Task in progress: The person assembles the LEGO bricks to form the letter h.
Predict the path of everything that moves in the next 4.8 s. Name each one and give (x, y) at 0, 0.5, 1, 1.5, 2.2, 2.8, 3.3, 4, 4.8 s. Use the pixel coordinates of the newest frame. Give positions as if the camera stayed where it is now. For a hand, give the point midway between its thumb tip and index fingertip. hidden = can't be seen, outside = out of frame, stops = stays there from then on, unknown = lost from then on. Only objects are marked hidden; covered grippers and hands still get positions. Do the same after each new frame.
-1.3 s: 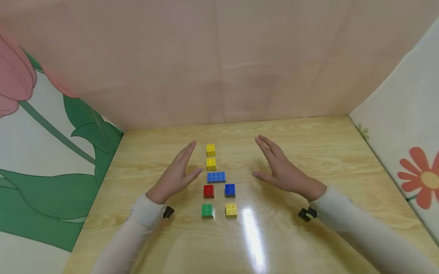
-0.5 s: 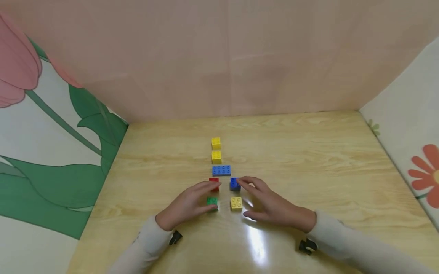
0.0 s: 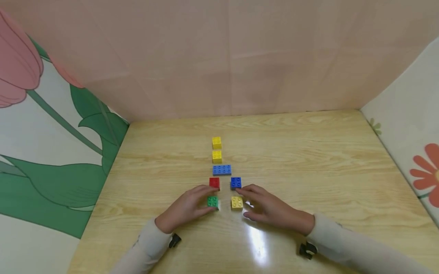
green square brick: (213, 202) (213, 202) (212, 203) (214, 202) (220, 201) (223, 202) (224, 201) (224, 201) hidden
yellow square brick: (237, 202) (237, 202) (237, 202) (238, 202) (239, 200) (237, 199) (234, 197) (231, 196) (227, 198)
left hand: (225, 200) (220, 203) (220, 203) (221, 203) (226, 202) (229, 203) (231, 203) stops
right hand: (248, 203) (249, 204) (248, 204) (249, 203) (251, 201) (248, 201) (246, 198) (244, 198) (239, 200)

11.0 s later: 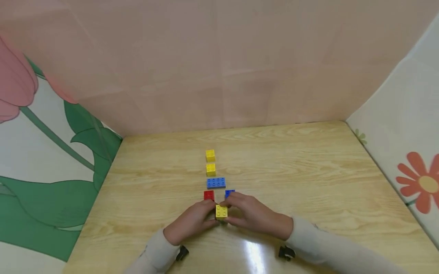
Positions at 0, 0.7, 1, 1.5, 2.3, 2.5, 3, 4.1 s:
green square brick: (222, 221) (218, 223) (214, 222) (205, 219) (186, 203) (184, 201) stops
yellow square brick: (222, 212) (217, 213) (212, 213) (202, 210) (181, 196) (178, 193) stops
left hand: (229, 217) (225, 217) (221, 216) (212, 215) (191, 202) (187, 200) (185, 198) (186, 186)
right hand: (230, 214) (232, 213) (234, 208) (236, 204) (236, 202) (238, 201) (239, 197) (240, 196)

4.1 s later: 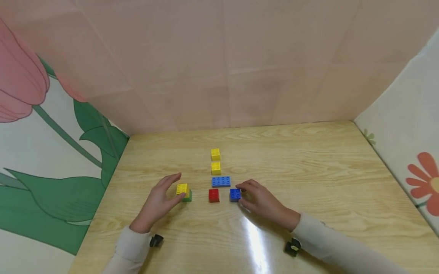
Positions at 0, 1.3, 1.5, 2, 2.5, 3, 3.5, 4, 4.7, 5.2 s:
red square brick: (213, 196) (213, 196) (213, 196) (213, 196) (213, 196) (214, 196) (216, 198) (219, 200) (223, 197) (224, 197)
dark blue square brick: (235, 195) (236, 194) (236, 194) (233, 194) (232, 196) (230, 195) (228, 195) (227, 195) (227, 192) (228, 190)
left hand: (192, 184) (215, 188) (220, 190) (223, 191) (222, 193) (222, 195) (224, 198) (228, 200) (232, 196) (233, 195)

